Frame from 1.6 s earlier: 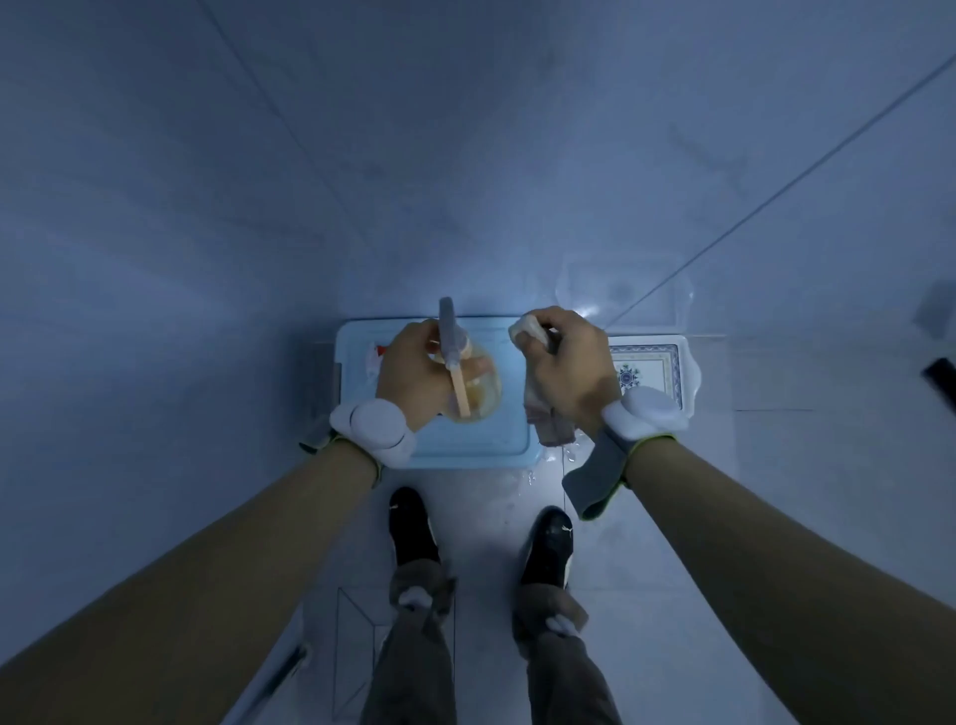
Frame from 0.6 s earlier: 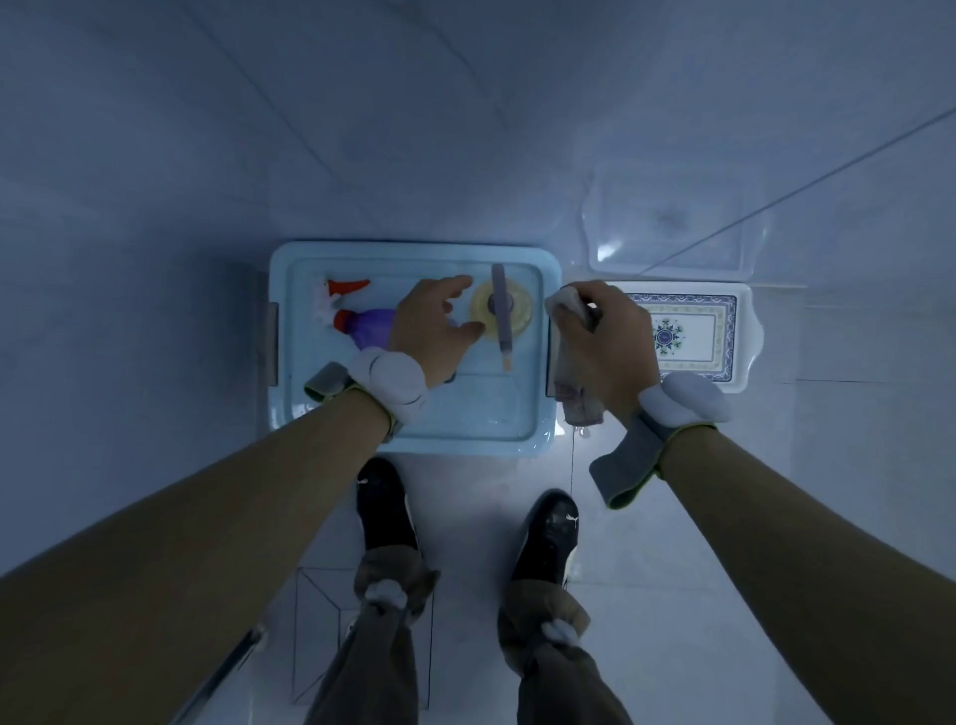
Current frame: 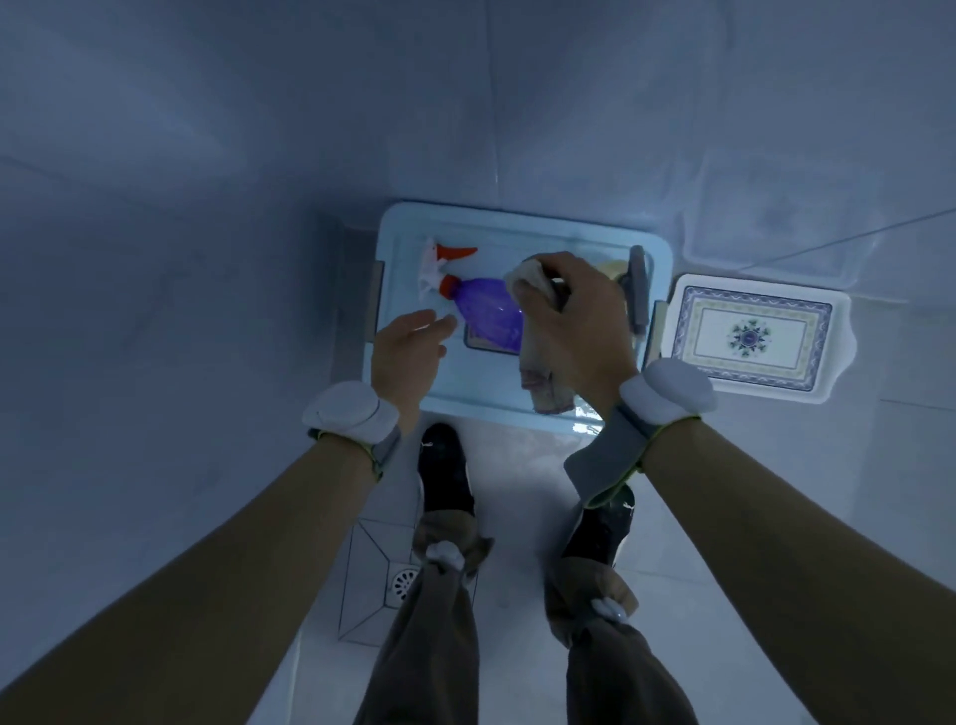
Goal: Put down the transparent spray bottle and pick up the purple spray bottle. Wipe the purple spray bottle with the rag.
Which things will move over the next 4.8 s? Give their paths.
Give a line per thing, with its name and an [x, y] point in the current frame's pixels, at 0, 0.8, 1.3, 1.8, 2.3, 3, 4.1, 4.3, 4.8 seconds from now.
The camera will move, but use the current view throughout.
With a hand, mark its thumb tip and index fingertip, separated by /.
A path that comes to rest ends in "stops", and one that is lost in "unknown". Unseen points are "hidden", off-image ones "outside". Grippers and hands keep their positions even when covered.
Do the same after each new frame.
purple spray bottle: [485, 308] [474, 310] [442, 343] hidden hidden hidden hidden hidden hidden
grey-white rag: [538, 341] [509, 347] [515, 412] hidden hidden hidden hidden hidden hidden
left hand: [453, 316]/[441, 314] [471, 285]/[472, 299] [440, 291]/[465, 303] unknown
right hand: [525, 283]/[520, 270] [507, 286]/[506, 298] [509, 285]/[520, 290] unknown

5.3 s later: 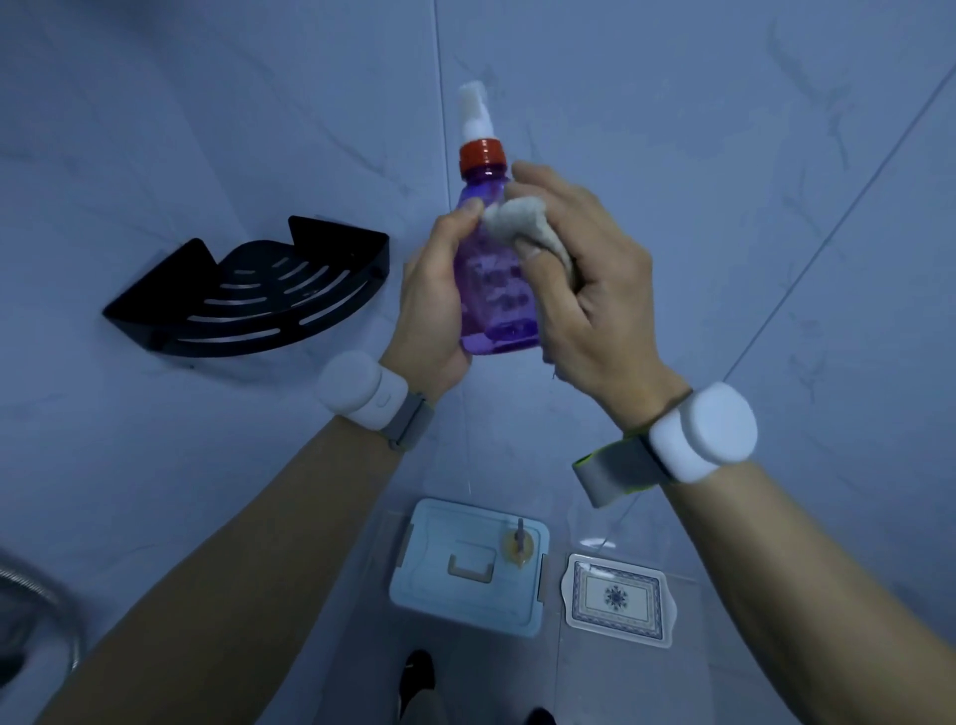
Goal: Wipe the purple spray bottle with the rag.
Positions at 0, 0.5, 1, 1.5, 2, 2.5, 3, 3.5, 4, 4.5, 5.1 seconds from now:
purple spray bottle: [494, 266] [495, 254] [514, 233] [513, 247] [488, 251] [484, 230] [513, 228] [530, 211] [519, 219] [506, 195] [502, 188]
grey-white rag: [529, 239] [573, 281] [586, 274] [606, 251] [519, 252] [497, 255] [587, 259] [604, 257] [609, 248] [489, 242] [483, 256]
left hand: [486, 209]/[519, 223] [462, 208]/[521, 217] [471, 180]/[512, 210] [511, 206]/[525, 211] [488, 203]/[523, 213] [482, 187]/[521, 207] [467, 189]/[529, 195] [468, 179]/[525, 180] [474, 178]/[527, 186] [494, 167]/[523, 198] [487, 172]/[551, 194]
right hand: [536, 238]/[510, 206] [585, 247]/[555, 231] [606, 230]/[577, 213] [621, 206]/[595, 192] [528, 249]/[505, 209] [509, 253]/[487, 221] [602, 212]/[566, 243] [626, 191]/[599, 172] [640, 186]/[624, 194] [512, 249]/[494, 204] [503, 253]/[483, 223]

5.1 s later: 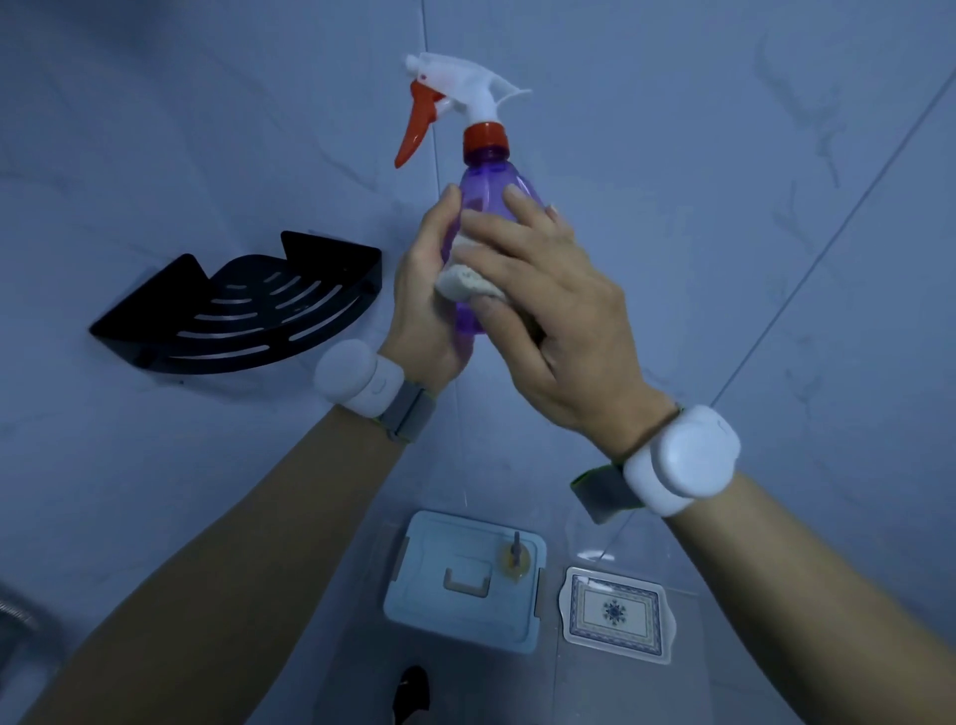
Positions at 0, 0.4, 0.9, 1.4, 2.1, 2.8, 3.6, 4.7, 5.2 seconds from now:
purple spray bottle: [490, 209] [500, 235] [513, 231] [526, 238] [507, 264] [490, 223] [527, 217] [527, 223] [513, 215]
grey-white rag: [469, 280] [551, 244] [594, 246] [598, 253] [507, 247] [536, 231] [602, 248] [552, 145] [574, 232]
left hand: [474, 194]/[539, 215] [466, 196]/[545, 201] [481, 185]/[505, 203] [492, 197]/[539, 208] [490, 214]/[523, 224] [461, 177]/[529, 189] [485, 166]/[501, 180] [497, 177]/[524, 204] [477, 172]/[517, 194]
right hand: [489, 277]/[469, 246] [575, 223]/[539, 205] [634, 197]/[608, 234] [627, 192]/[596, 226] [529, 249]/[502, 215] [561, 221]/[532, 201] [634, 199]/[601, 218] [569, 138]/[543, 126] [599, 202]/[566, 198]

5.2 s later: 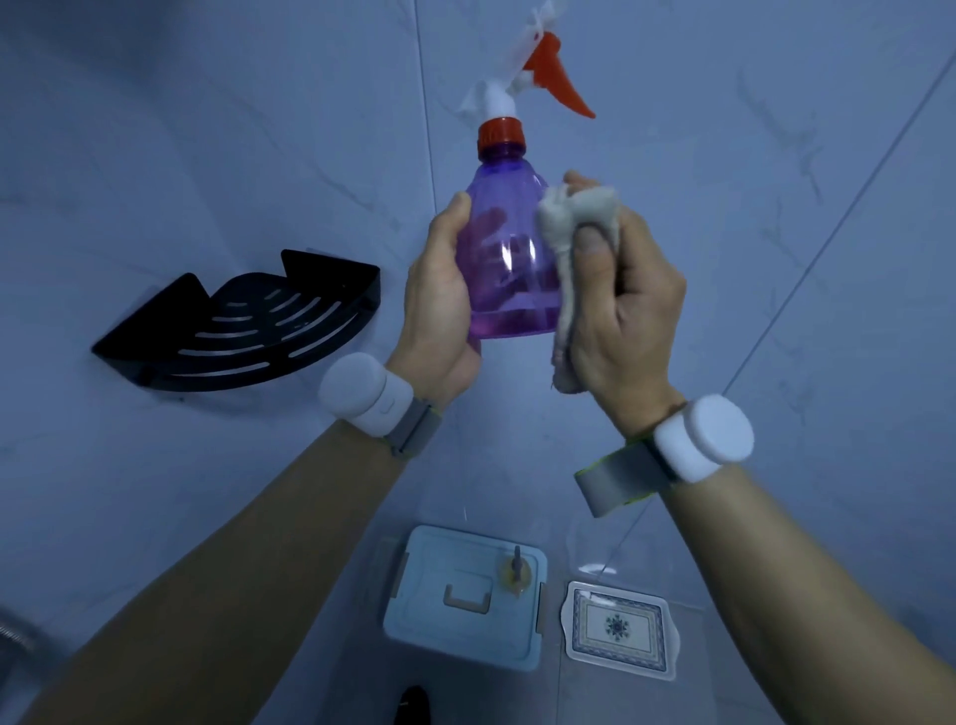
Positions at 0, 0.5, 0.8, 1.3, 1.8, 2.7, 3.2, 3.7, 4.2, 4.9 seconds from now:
purple spray bottle: [508, 239] [524, 234] [525, 238] [529, 247] [521, 259] [538, 249] [528, 261] [525, 308] [522, 344] [504, 364]
grey-white rag: [566, 257] [575, 230] [601, 248] [556, 171] [529, 182] [574, 171] [537, 172] [563, 221] [604, 182] [515, 217]
left hand: [473, 200]/[512, 219] [482, 193]/[515, 212] [482, 201]/[534, 217] [491, 204]/[526, 216] [491, 210]/[519, 226] [508, 216]/[539, 221] [504, 218]/[532, 223] [537, 215]/[574, 236] [561, 296]/[550, 303] [541, 282]/[550, 288]
right hand: [590, 228]/[558, 225] [592, 222]/[577, 200] [627, 216]/[595, 206] [570, 174]/[548, 156] [541, 187]/[521, 166] [583, 165]/[561, 174] [543, 173]/[523, 176] [570, 197]/[547, 202] [621, 130]/[587, 155] [523, 216]/[499, 193]

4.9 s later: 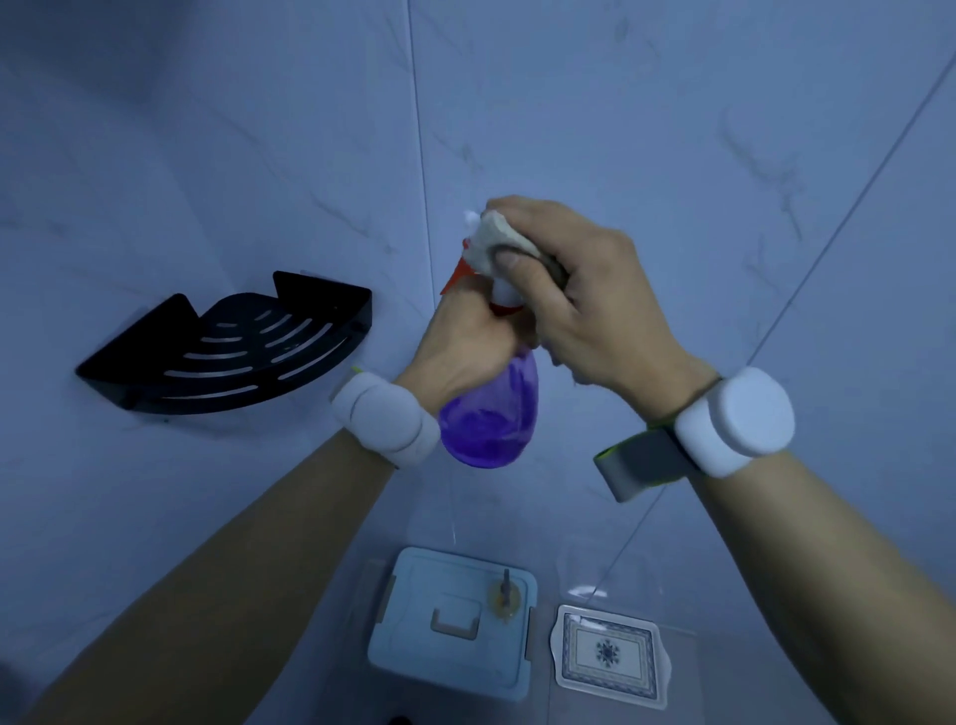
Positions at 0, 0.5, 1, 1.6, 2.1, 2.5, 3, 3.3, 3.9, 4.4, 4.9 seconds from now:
purple spray bottle: [493, 389] [505, 392] [505, 417] [481, 396] [505, 346] [528, 391] [518, 390] [506, 371] [505, 341] [504, 340] [499, 297]
grey-white rag: [505, 247] [568, 256] [522, 202] [558, 267] [571, 237] [567, 169] [605, 167] [635, 195] [575, 286] [579, 305] [585, 291]
left hand: [530, 308]/[539, 316] [550, 349]/[534, 351] [553, 333]/[538, 334] [525, 356]/[509, 353] [547, 302]/[527, 283] [549, 306]/[568, 323] [543, 294]/[571, 320] [523, 263]/[528, 286] [474, 224]/[509, 239] [444, 213]/[486, 229] [438, 195]/[466, 217]
right hand: [513, 247]/[490, 223] [552, 225]/[545, 200] [524, 189]/[521, 164] [536, 204]/[544, 233] [521, 203]/[555, 211] [533, 121]/[572, 79] [580, 142]/[607, 115] [622, 113]/[670, 117] [568, 213]/[562, 248] [570, 235]/[561, 260] [605, 219]/[590, 236]

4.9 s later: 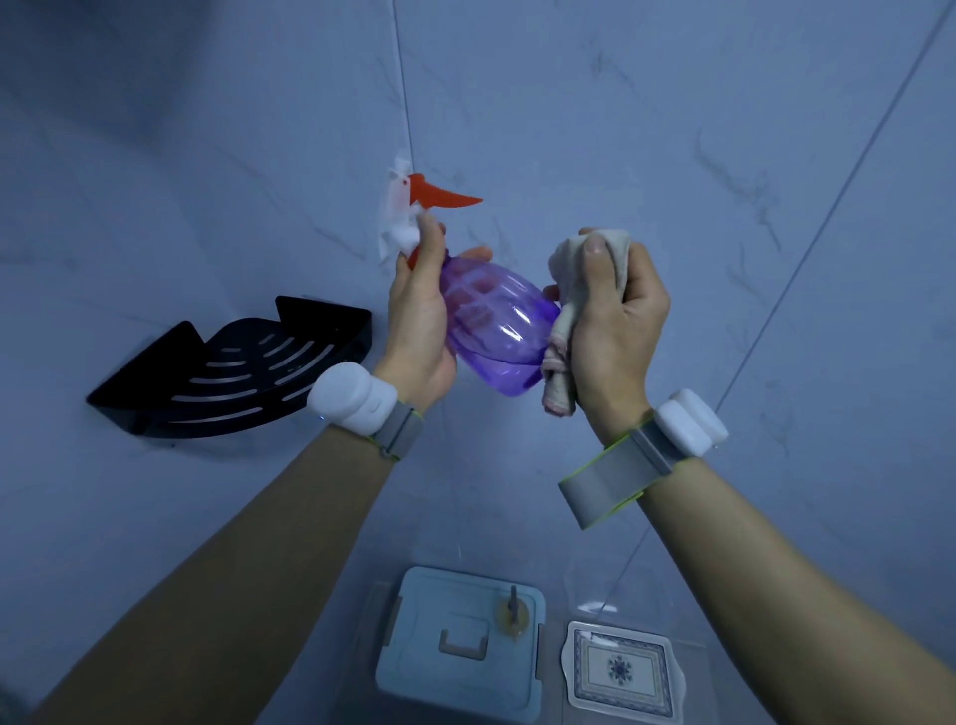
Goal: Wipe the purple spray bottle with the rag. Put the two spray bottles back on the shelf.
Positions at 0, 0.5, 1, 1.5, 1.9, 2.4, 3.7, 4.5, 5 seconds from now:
purple spray bottle: [493, 314] [489, 310] [481, 290] [480, 302] [443, 367] [418, 472] [441, 611] [461, 604] [458, 604]
grey-white rag: [572, 306] [572, 271] [572, 213] [571, 261] [507, 363] [459, 473] [466, 619] stops
left hand: [432, 220]/[459, 240] [457, 265]/[466, 281] [444, 246]/[461, 258] [442, 248]/[449, 259] [427, 287]/[425, 302] [421, 431]/[424, 434] [442, 610]/[438, 606] [460, 603]/[456, 596] [457, 602]/[455, 598]
right hand: [588, 238]/[575, 255] [594, 219]/[578, 216] [600, 167]/[581, 161] [595, 220]/[575, 224] [496, 315]/[496, 327] [450, 445]/[450, 439] [474, 607]/[474, 605] [518, 611]/[504, 588] [497, 611]/[508, 611]

